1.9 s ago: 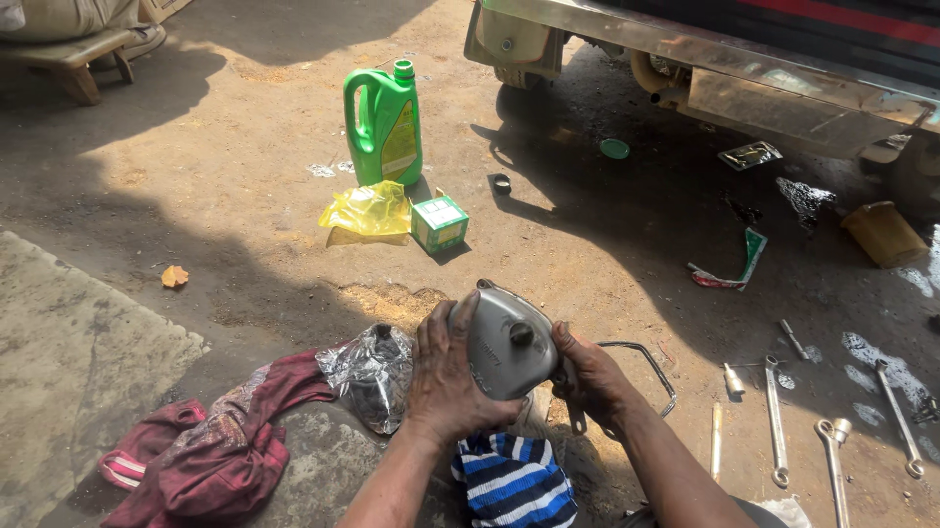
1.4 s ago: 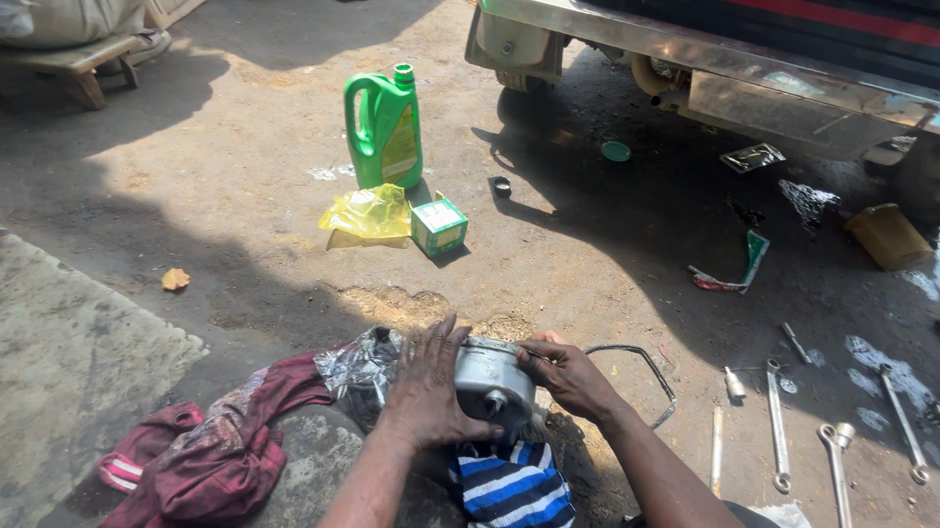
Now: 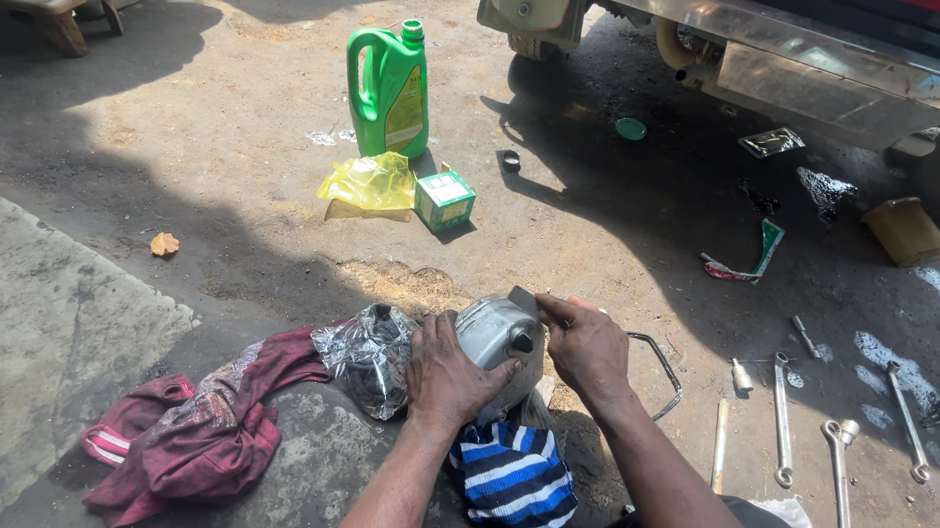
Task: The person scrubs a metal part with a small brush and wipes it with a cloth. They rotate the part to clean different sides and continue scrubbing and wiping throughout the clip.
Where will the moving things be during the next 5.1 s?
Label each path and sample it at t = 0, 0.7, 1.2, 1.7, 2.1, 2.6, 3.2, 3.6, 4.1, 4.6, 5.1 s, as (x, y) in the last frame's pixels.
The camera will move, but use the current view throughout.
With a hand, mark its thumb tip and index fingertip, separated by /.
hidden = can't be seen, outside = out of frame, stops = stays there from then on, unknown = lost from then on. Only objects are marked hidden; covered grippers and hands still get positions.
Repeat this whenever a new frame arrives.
flat metal scraper blade: (530, 307) (526, 310) (536, 305) (527, 305) (530, 299) (525, 307) (538, 325) (531, 326) (539, 304) (524, 305) (525, 311)

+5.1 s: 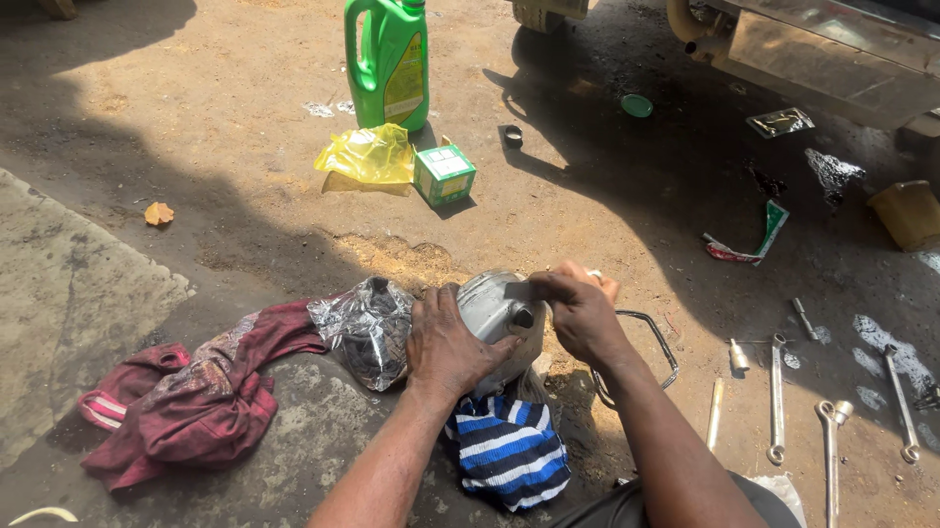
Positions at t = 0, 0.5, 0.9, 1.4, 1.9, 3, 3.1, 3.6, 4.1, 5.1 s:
flat metal scraper blade: (524, 292) (523, 287) (520, 292) (523, 287) (530, 287) (536, 307) (538, 298) (530, 302) (523, 284) (520, 292)
right hand: (553, 296)/(521, 284) (545, 298)/(529, 290) (544, 298)/(522, 287) (541, 298)/(523, 289) (540, 299)/(530, 289) (540, 305)/(535, 292) (540, 302)/(536, 288) (536, 310)/(533, 295) (537, 295)/(532, 284) (538, 297)/(530, 287)

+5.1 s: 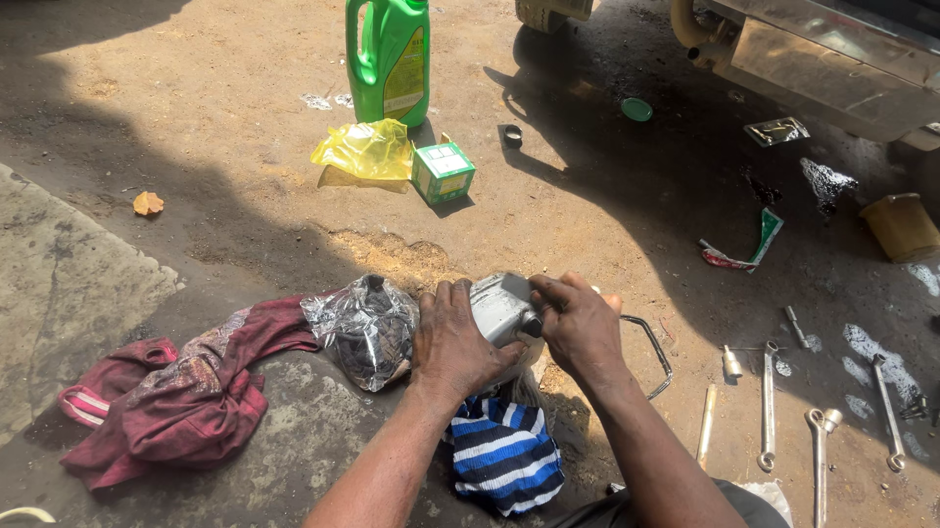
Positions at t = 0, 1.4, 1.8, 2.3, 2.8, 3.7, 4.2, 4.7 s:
silver metal engine cover: (498, 326) (501, 326) (498, 325) (494, 324) (502, 324) (481, 370) stops
flat metal scraper blade: (521, 289) (534, 299) (552, 328) (541, 333) (560, 322) (551, 362) (526, 343) (499, 322)
left hand: (520, 353)/(461, 285) (520, 351)/(454, 284) (514, 349)/(453, 288) (515, 344)/(448, 282) (523, 346)/(464, 278) (508, 396)/(489, 298) (484, 387)/(501, 307) (478, 390)/(489, 308)
right hand: (540, 294)/(531, 284) (542, 306)/(532, 301) (549, 303)/(546, 299) (544, 307)/(539, 308) (557, 295)/(544, 303) (536, 337)/(528, 350) (530, 315)/(503, 322) (530, 317)/(505, 323)

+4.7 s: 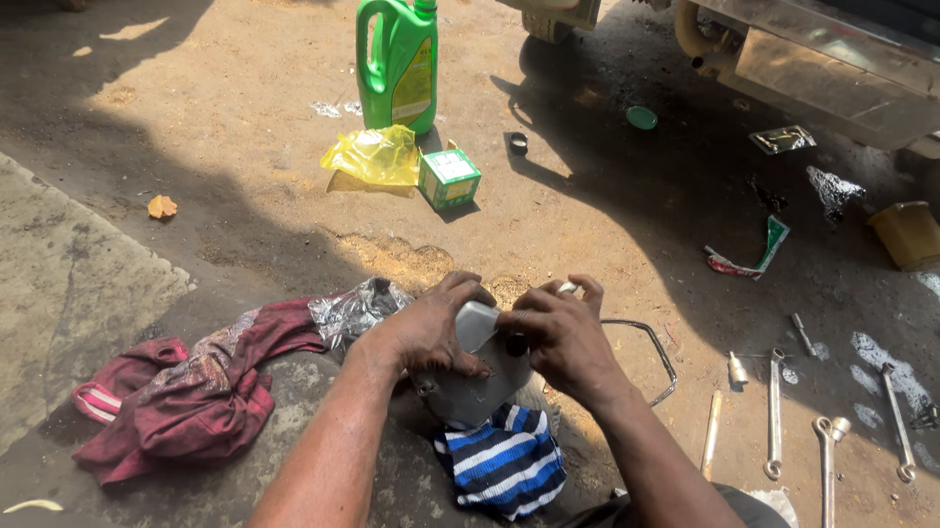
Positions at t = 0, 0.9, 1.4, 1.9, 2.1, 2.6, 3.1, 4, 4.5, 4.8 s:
flat metal scraper blade: (501, 318) (533, 311) (506, 316) (516, 317) (502, 310) (521, 313) (519, 312) (513, 314) (516, 318) (523, 322)
left hand: (479, 384)/(491, 304) (481, 373)/(484, 295) (477, 375)/(486, 296) (472, 375)/(479, 300) (476, 379)/(484, 296) (469, 370)/(472, 292) (478, 381)/(491, 300) (480, 377)/(498, 292) (480, 383)/(502, 304) (470, 379)/(487, 303)
right hand: (531, 314)/(507, 319) (543, 310)/(525, 307) (537, 323)/(514, 315) (532, 327)/(516, 315) (524, 322)/(510, 313) (527, 326)/(516, 313) (526, 330)/(515, 326) (522, 328)/(510, 321) (520, 324)/(507, 317) (524, 331)/(514, 324)

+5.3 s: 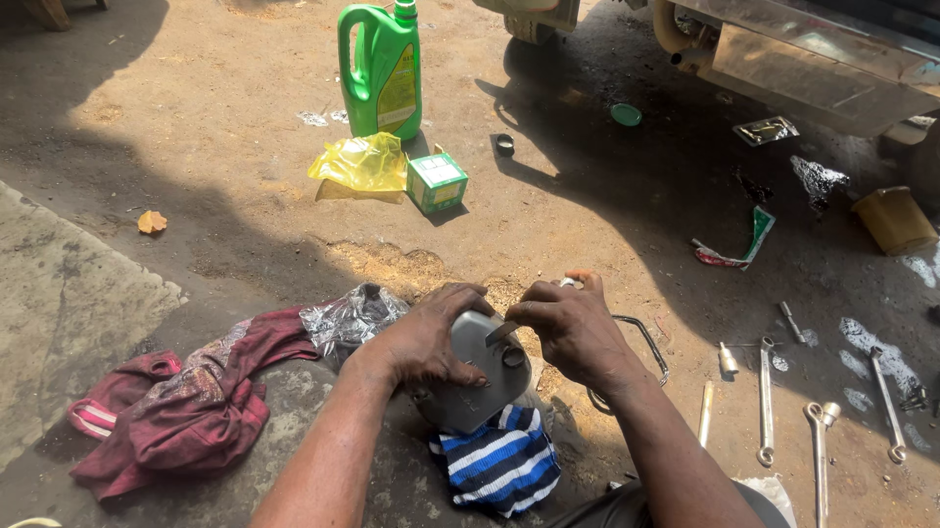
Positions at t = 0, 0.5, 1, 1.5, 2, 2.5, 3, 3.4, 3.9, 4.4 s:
silver metal engine cover: (472, 373) (473, 372) (464, 372) (448, 368) (459, 335) (475, 354) (475, 341) (487, 380) (475, 351) (480, 331)
flat metal scraper blade: (502, 331) (514, 322) (539, 355) (557, 389) (557, 389) (557, 389) (557, 389) (557, 389) (557, 389) hidden
blue, white and black striped cloth: (498, 461) (498, 461) (498, 461) (537, 428) (499, 301) (534, 349) (518, 285) (527, 289) (545, 281) (539, 347)
left hand: (476, 389)/(487, 312) (476, 392)/(485, 314) (474, 378)/(475, 309) (452, 295)/(423, 301) (435, 260)/(439, 292) (464, 276)/(458, 311) (423, 263)/(436, 288) (465, 288)/(462, 326) (435, 265)/(434, 319) (420, 262)/(457, 298)
right hand: (532, 315)/(505, 326) (546, 311)/(522, 316) (565, 353)/(541, 349) (548, 387)/(559, 399) (500, 331)/(504, 287) (545, 316)/(545, 297) (516, 314)/(509, 273) (532, 300)/(523, 276) (520, 304)/(517, 299) (535, 291)/(528, 287)

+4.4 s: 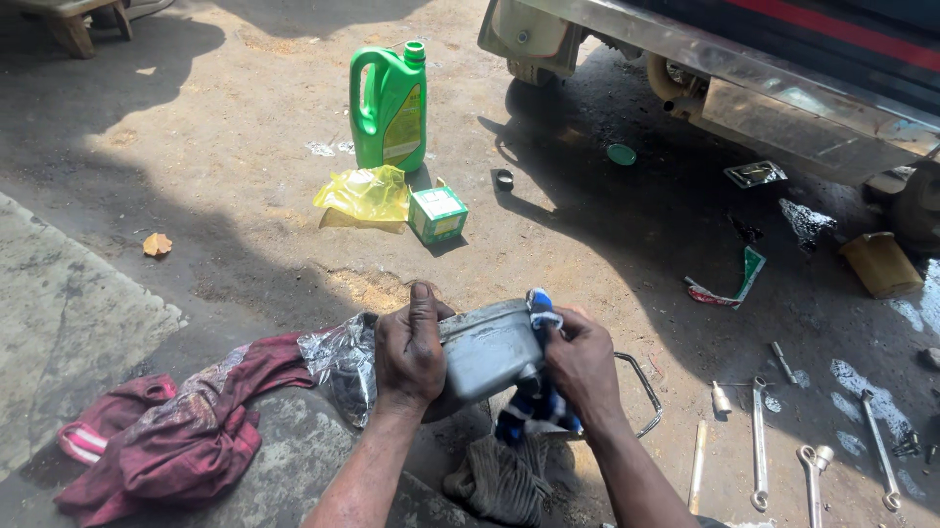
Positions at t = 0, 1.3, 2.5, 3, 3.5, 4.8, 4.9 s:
silver metal engine cover: (479, 356) (397, 344) (437, 382) (433, 385) (430, 374) (454, 376) (451, 376)
blue, white and black striped cloth: (538, 374) outside stops
left hand: (422, 287)/(457, 323) (356, 246)/(368, 309) (372, 361)/(400, 372) (365, 361)/(394, 373) (369, 344)/(398, 365) (432, 319)/(441, 366) (432, 318)/(439, 365)
right hand: (534, 317)/(527, 312) (536, 445)/(535, 436) (481, 350)/(480, 326) (469, 354)/(476, 341) (455, 359)/(462, 345) stops

